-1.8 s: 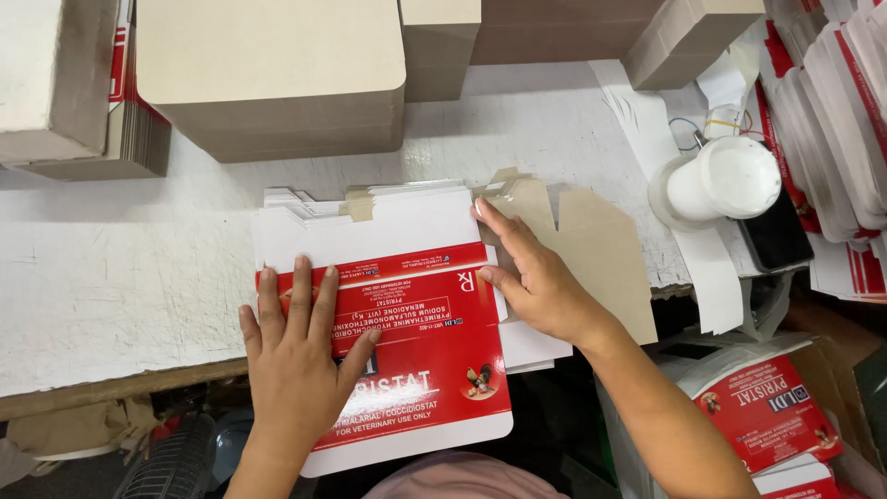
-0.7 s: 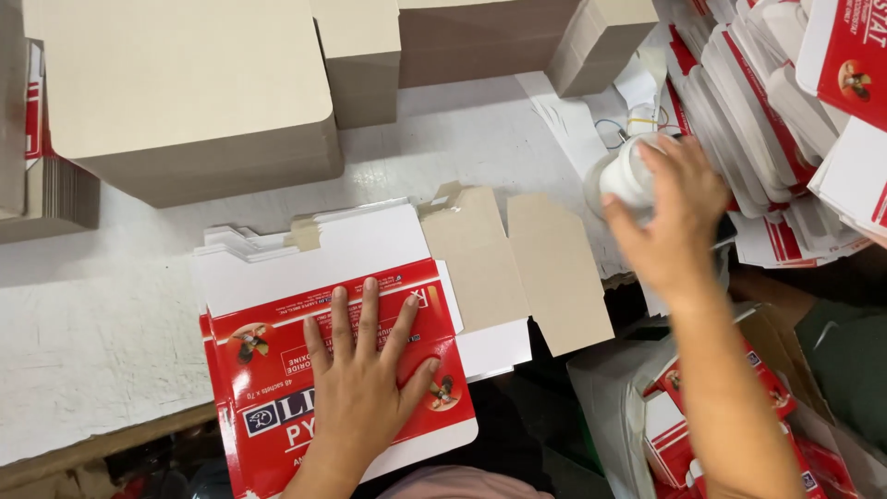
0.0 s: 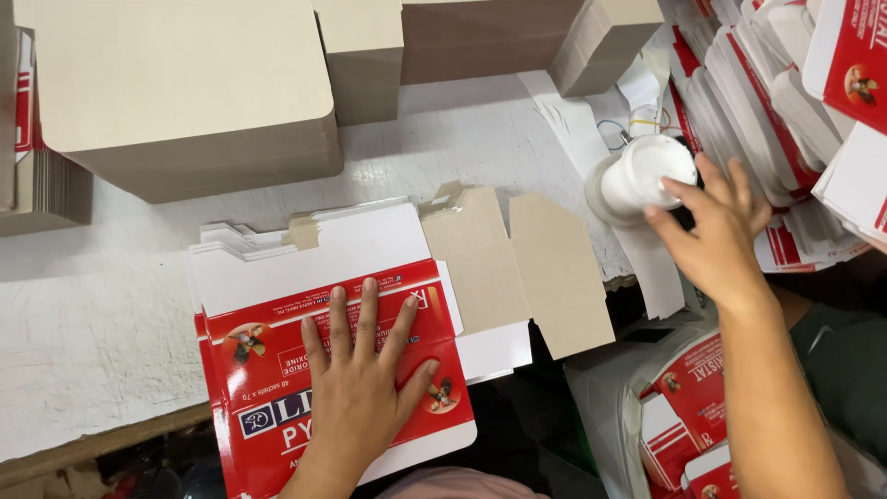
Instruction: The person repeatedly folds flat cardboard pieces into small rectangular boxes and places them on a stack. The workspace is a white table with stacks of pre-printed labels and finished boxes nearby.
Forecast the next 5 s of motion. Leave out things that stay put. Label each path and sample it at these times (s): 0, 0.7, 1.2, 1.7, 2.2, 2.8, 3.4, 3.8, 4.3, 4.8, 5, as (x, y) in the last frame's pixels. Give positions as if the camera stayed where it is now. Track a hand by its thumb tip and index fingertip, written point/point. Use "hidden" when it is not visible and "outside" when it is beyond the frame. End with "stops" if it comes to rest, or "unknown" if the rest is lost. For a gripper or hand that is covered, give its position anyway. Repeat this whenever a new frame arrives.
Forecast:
red and white printed carton blank: (381, 333) (386, 339) (390, 336) (394, 339) (385, 336) (364, 343) (365, 344) (361, 355) stops
red and white printed carton blank: hidden hidden hidden hidden hidden hidden hidden (301, 22) (274, 19) (294, 361) (296, 353)
left hand: (437, 367)/(412, 304) (437, 366)/(391, 299) (436, 366)/(393, 299) (438, 366)/(394, 298) (436, 368)/(391, 301) (434, 368)/(388, 301) (459, 334)/(437, 281) (456, 333)/(442, 280) (456, 336)/(441, 283) (455, 350)/(450, 331) (452, 336)/(441, 323)
right hand: (647, 217)/(674, 185) (471, 287)/(451, 276) (488, 319)/(457, 303) (498, 359)/(462, 340) (541, 301)/(521, 244) (472, 314)/(468, 251) (465, 312)/(472, 251) (397, 104)/(375, 3) (356, 12)/outside (464, 290)/(459, 231) (449, 299)/(449, 237)

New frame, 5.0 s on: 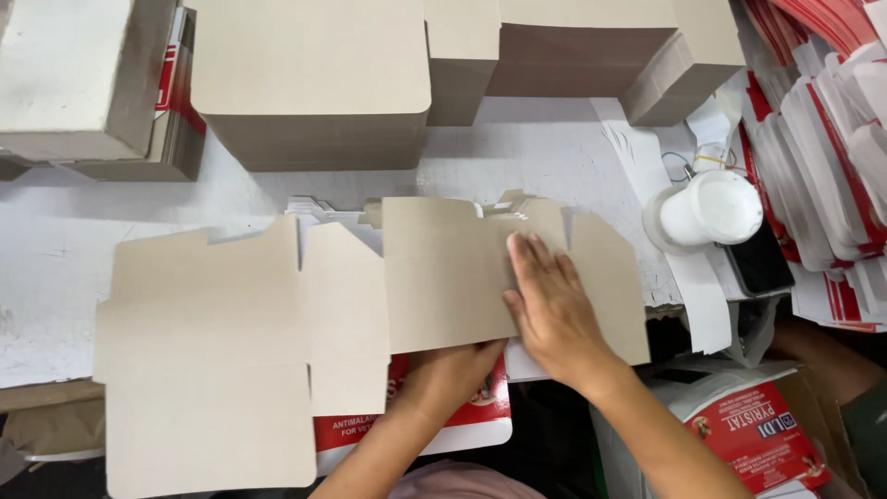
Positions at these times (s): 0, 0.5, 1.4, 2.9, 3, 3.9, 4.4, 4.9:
red and white printed carton blank: (360, 319) (339, 310) (433, 320) (443, 318) (442, 319) (415, 324) (410, 334) (410, 334)
red and white printed carton blank: hidden hidden hidden hidden hidden hidden (423, 11) (398, 32)
left hand: (504, 328)/(494, 315) (371, 388)/(355, 340) (407, 340)/(377, 277) (409, 338)/(381, 277) (408, 339)/(379, 278) (497, 330)/(487, 271) (499, 321)/(492, 274) (495, 321)/(490, 273)
right hand: (507, 292)/(517, 235) (497, 286)/(520, 229) (503, 293)/(539, 216) (673, 291)/(660, 227) (668, 292)/(662, 227) (515, 300)/(536, 243) (481, 91)/(477, 2) (475, 59)/(439, 8)

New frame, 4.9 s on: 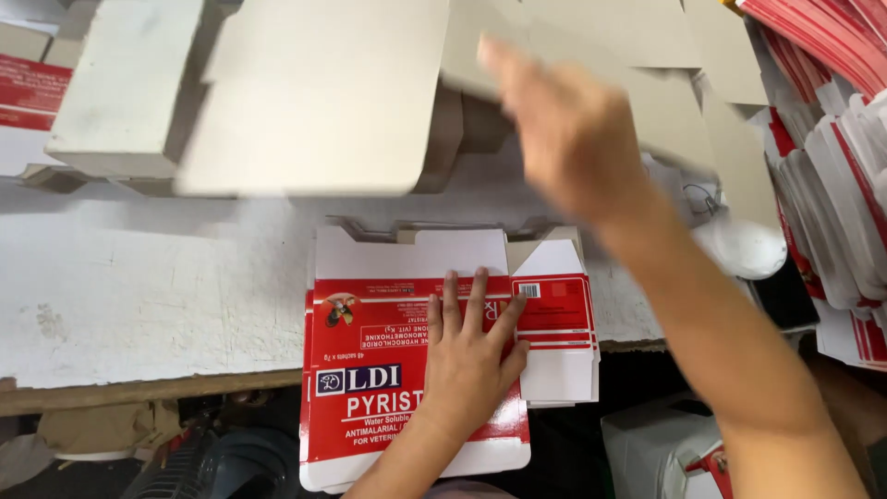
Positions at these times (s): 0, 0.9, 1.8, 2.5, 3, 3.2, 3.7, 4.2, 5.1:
red and white printed carton blank: (450, 69) (395, 328) (467, 347) (461, 347) (462, 343) (465, 342) (470, 342) (465, 347) (482, 341)
left hand: (524, 343)/(520, 295) (521, 342)/(511, 333) (435, 379)/(418, 311) (434, 379)/(417, 311) (434, 377)/(417, 311) (435, 377)/(417, 311) (436, 379)/(419, 313) (433, 379)/(417, 314) (409, 370)/(376, 306)
right hand: (521, 95)/(493, 51) (525, 309)/(539, 255) (539, 304)/(561, 244) (538, 310)/(563, 244) (560, 307)/(527, 290) (567, 341)/(531, 321) (570, 373)/(538, 349) (559, 305)/(537, 284) (549, 340)/(564, 252)

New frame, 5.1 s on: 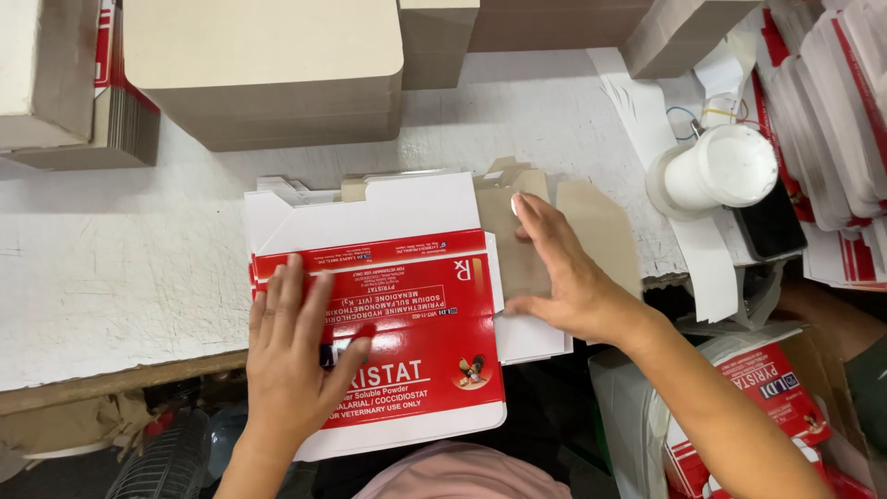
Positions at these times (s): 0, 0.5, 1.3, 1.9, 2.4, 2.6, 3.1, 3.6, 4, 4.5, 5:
red and white printed carton blank: (419, 308) (392, 296) (357, 278) (365, 311) (426, 389) (426, 389) (426, 389) (426, 389) (426, 389) hidden hidden
red and white printed carton blank: hidden hidden hidden outside outside outside (348, 310) (337, 289) (315, 286) (412, 300) (416, 295)
left hand: (364, 341)/(319, 276) (377, 337)/(346, 279) (376, 335)/(341, 279) (493, 307)/(487, 251) (494, 307)/(485, 252) (494, 306)/(486, 252) (480, 313)/(477, 282) (450, 309)/(445, 290) (375, 344)/(351, 283) (386, 350)/(344, 275) (384, 348)/(322, 271)
right hand: (515, 296)/(524, 199) (672, 249)/(708, 194) (507, 273)/(528, 214) (524, 237)/(554, 167) (453, 1)/outside outside (520, 255)/(508, 200) (492, 259)/(502, 198) (488, 261)/(511, 193) (493, 262)/(533, 177) (493, 259)/(528, 178)

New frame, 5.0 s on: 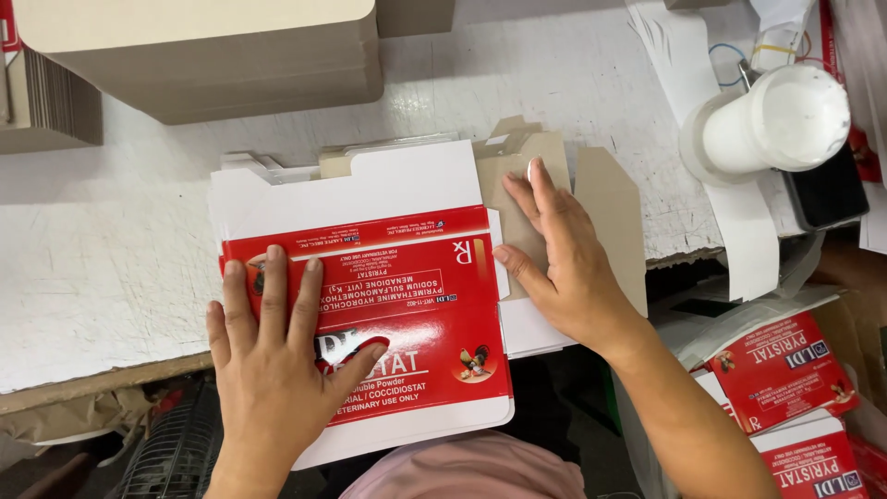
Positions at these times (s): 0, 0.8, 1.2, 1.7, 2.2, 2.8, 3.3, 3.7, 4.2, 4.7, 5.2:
left hand: (381, 349)/(308, 267) (374, 348)/(307, 268) (377, 348)/(309, 268) (375, 346)/(309, 270) (378, 341)/(308, 265) (382, 345)/(314, 265) (386, 349)/(321, 267) stops
right hand: (498, 251)/(540, 156) (765, 186)/(858, 41) (718, 166)/(782, 98) (725, 159)/(767, 112) (730, 163)/(759, 122) (808, 226)/(773, 192) (530, 245)/(506, 218) (531, 241)/(500, 218) (550, 325)/(512, 299) (631, 276)/(621, 232) (547, 277)/(572, 205)

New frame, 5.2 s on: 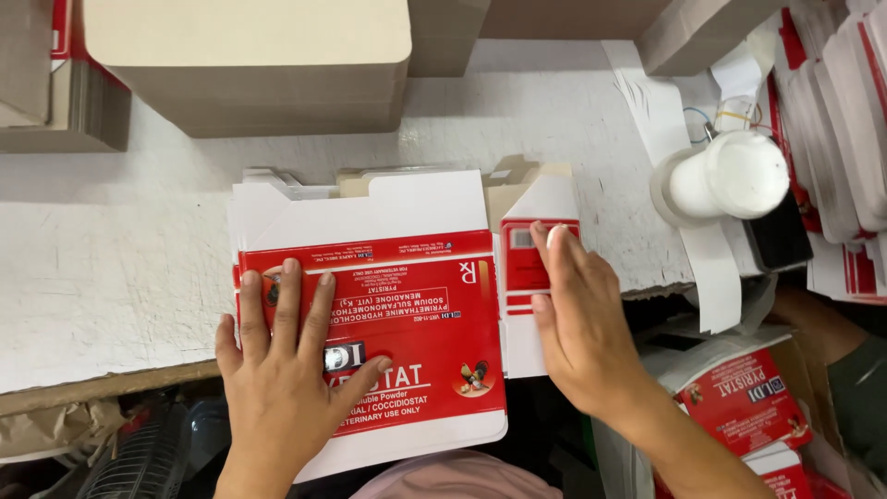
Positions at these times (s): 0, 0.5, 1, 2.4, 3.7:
red and white printed carton blank: (399, 312) (396, 309) (400, 312) (469, 419) (469, 419)
red and white printed carton blank: hidden hidden hidden outside (316, 306)
left hand: (382, 360)/(323, 281) (383, 364)/(324, 284) (472, 306)/(467, 251) (503, 315)/(504, 257) (452, 374)/(434, 366)
right hand: (539, 297)/(567, 231) (515, 298)/(549, 229) (509, 298)/(541, 226) outside (492, 285)/(490, 227)

